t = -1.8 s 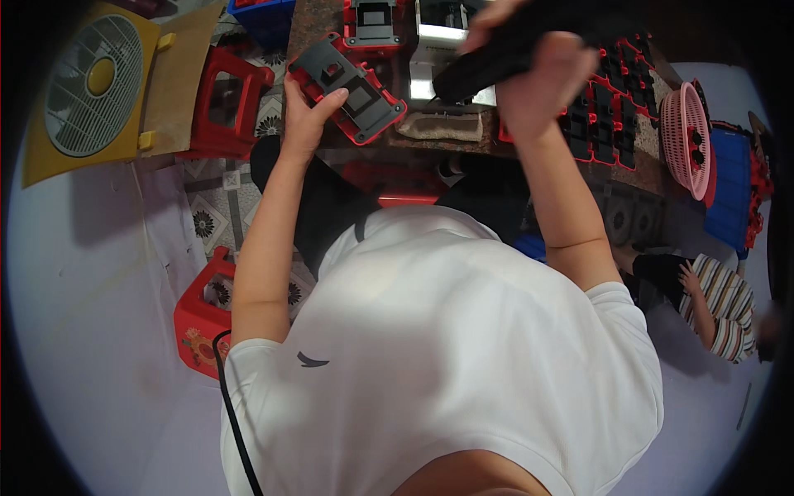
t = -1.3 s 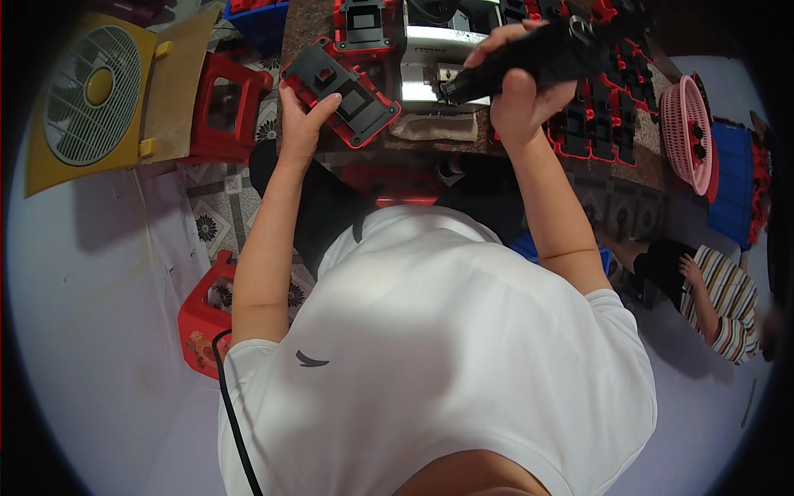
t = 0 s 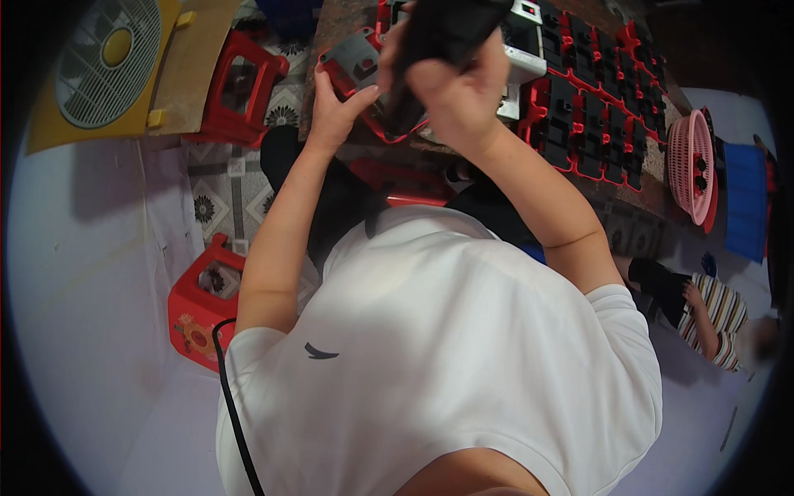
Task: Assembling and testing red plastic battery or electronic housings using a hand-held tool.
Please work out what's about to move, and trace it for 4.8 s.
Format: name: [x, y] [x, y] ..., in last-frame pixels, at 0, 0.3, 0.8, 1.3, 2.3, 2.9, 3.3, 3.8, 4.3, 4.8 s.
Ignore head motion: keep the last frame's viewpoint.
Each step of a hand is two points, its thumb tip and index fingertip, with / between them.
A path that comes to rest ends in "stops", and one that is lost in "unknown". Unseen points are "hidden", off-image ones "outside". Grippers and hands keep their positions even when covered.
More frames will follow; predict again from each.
black electric screwdriver: [440, 43] [566, 71] [547, 58] outside [547, 11] [522, 37] outside outside outside [592, 119]
red and black plastic housing: [366, 81] [366, 88] [361, 90] [364, 94] [363, 91] [371, 93] [376, 93] [373, 100] [370, 96] [341, 76]
left hand: [376, 89]/[344, 53] [364, 89]/[337, 56] [358, 91]/[331, 60] [366, 95]/[333, 61] [363, 94]/[333, 60] [370, 94]/[340, 61] [377, 96]/[340, 59] [376, 97]/[335, 60] [369, 104]/[338, 77] [315, 78]/[357, 41]
right hand: [411, 72]/[417, 5] [569, 90]/[568, 27] [529, 43]/[536, 18] outside [528, 6]/outside outside outside outside outside [626, 117]/[611, 83]

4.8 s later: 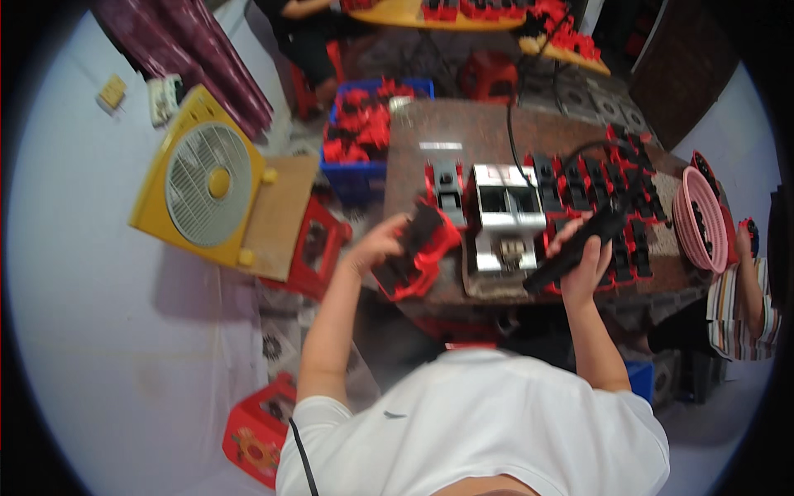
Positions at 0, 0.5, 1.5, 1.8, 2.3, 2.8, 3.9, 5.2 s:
black electric screwdriver: [576, 248] [566, 258] [548, 339] [523, 346] [553, 352] [557, 360] [544, 316] [662, 321]
red and black plastic housing: [417, 252] [407, 247] [454, 177] [645, 354] [582, 361] stops
red and black plastic housing: [445, 192] [445, 192] [455, 112] [531, 302] [558, 343] stops
large blue plastic bin: [638, 382] [638, 382] [638, 382] [638, 382] [638, 382] [638, 382] [608, 379] [607, 364]
left hand: [399, 252]/[423, 223] [396, 239]/[419, 215] [509, 219]/[510, 187] [645, 326]/[645, 318] [596, 411]/[612, 405] [552, 375]/[582, 350] [525, 335]/[541, 294] [557, 203]/[569, 194]
right hand: [594, 236]/[585, 215] [546, 272]/[567, 254] [544, 364]/[554, 345] [517, 364]/[524, 349] [547, 362]/[559, 338] [550, 379]/[556, 355] [574, 325]/[587, 333] [673, 312]/[672, 301]

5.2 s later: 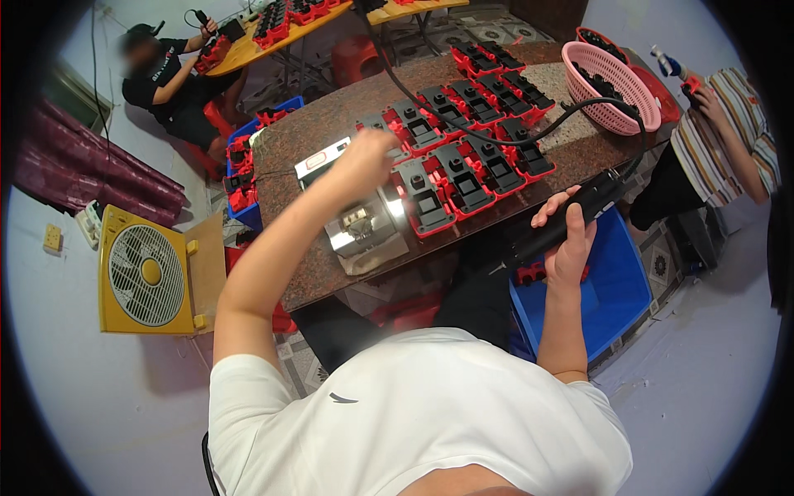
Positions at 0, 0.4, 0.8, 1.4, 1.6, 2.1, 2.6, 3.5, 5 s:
black electric screwdriver: [564, 219] [575, 212] [585, 195] [582, 190] [581, 188] [579, 181] [530, 186] [346, 181] [278, 221]
red and black plastic housing: [471, 58] [471, 58] [471, 58] [463, 57] [455, 50] [376, 39] [240, 221] [300, 257] [310, 256]
red and black plastic housing: [499, 56] [499, 56] [503, 54] [502, 53] [494, 49] [421, 37] [273, 195] [284, 198] [284, 198]
left hand: [388, 160]/[397, 144] [434, 90]/[427, 76] [512, 75]/[504, 63] [505, 76]/[499, 63] [493, 70]/[491, 56] [408, 55]/[410, 45] [276, 226]/[268, 205] [286, 257]/[257, 244] [305, 249]/[287, 242]

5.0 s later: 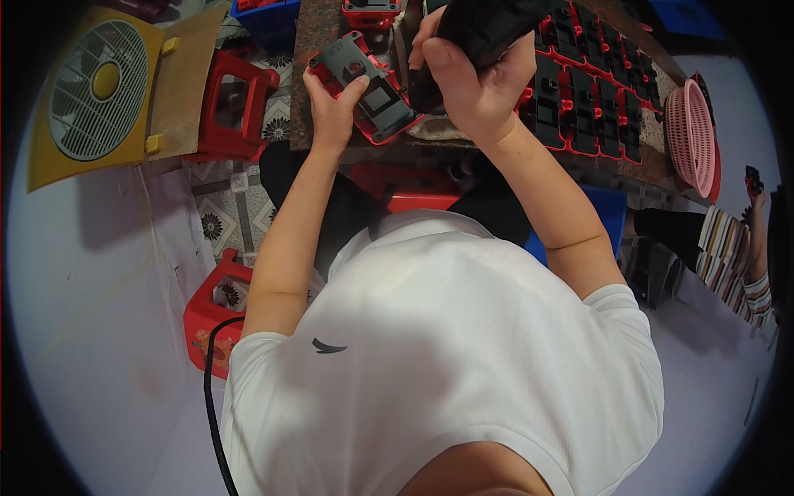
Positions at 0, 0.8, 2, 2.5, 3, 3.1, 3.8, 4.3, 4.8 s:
black electric screwdriver: [471, 37] [542, 63] [516, 53] [552, 71] outside outside outside [540, 45] [458, 11]
right hand: [437, 26]/[445, 8] [525, 64]/[543, 21] [475, 48]/[477, 12] [537, 69]/[559, 31] outside outside outside [517, 52]/[530, 4] outside

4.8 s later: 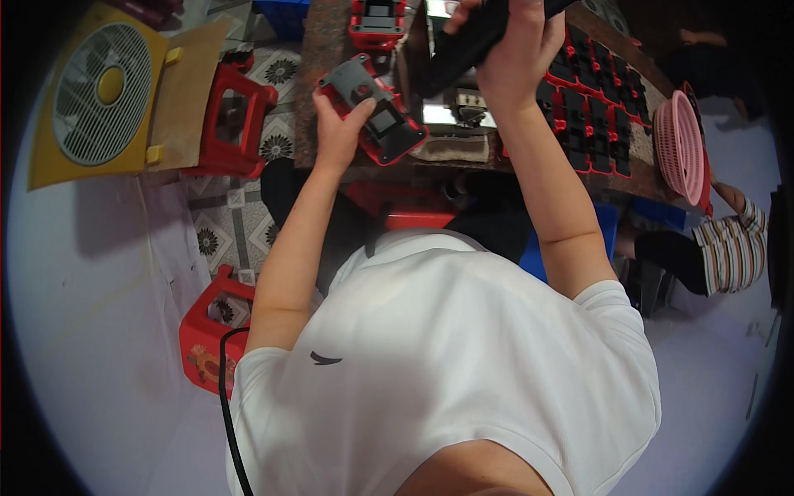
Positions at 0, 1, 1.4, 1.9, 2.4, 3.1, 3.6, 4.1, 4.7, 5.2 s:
black electric screwdriver: [471, 43] [290, 7] [548, 14] [566, 99] [553, 99] [537, 73] [519, 73] [493, 67] [529, 74] [526, 79]
red and black plastic housing: [371, 109] [364, 119] [382, 108] [382, 108] [391, 93] [378, 33] stops
red and black plastic housing: [377, 22] [377, 22] [377, 22] outside [370, 26] [346, 105] [362, 103] [359, 107] [363, 109] [366, 109]
left hand: [370, 100]/[339, 80] [376, 100]/[336, 74] [347, 62]/[317, 55] [325, 0]/[343, 6] [330, 29]/[348, 27] [340, 112]/[336, 107] [338, 94]/[321, 76] [344, 99]/[319, 77] stops
right hand: outside [243, 21]/outside [580, 6]/outside [551, 98]/[567, 59] [509, 98]/[547, 71] [523, 54]/[535, 32] [484, 63]/[513, 40] [477, 70]/[478, 26] [549, 53]/[537, 12] [513, 71]/[522, 49]

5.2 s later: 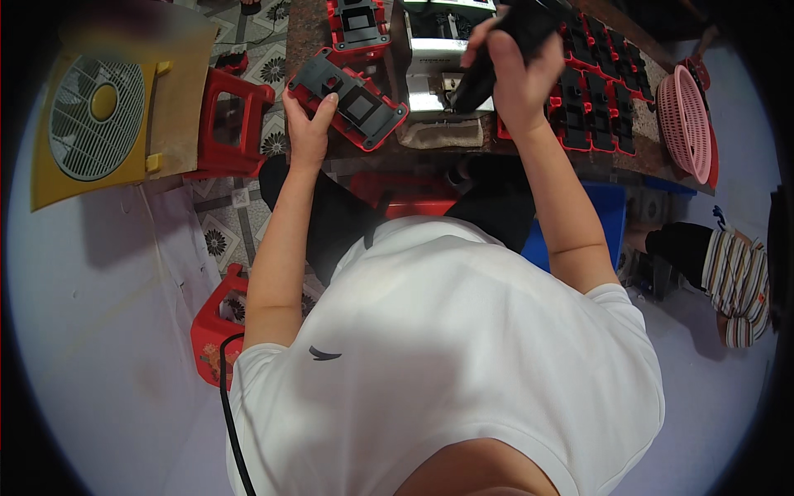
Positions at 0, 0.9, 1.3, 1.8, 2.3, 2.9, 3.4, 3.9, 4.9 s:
black electric screwdriver: [506, 52] [521, 61] [449, 63] [376, 69] [508, 48] [471, 50] [325, 18] [312, 21] [424, 30]
red and black plastic housing: [347, 100] [346, 99] [327, 108] [299, 100] [332, 110] [345, 110] [330, 111] [334, 106] [339, 111]
left hand: [332, 95]/[307, 77] [334, 94]/[313, 76] [335, 92]/[317, 76] [339, 94]/[318, 77] [335, 94]/[319, 77] [338, 96]/[321, 76] [348, 99]/[326, 77] [350, 98]/[328, 77] [343, 99]/[324, 78]
right hand: [489, 44]/[500, 22] [490, 48]/[510, 13] [451, 36]/outside [307, 155]/[322, 53] [505, 59]/[514, 5] outside outside outside outside

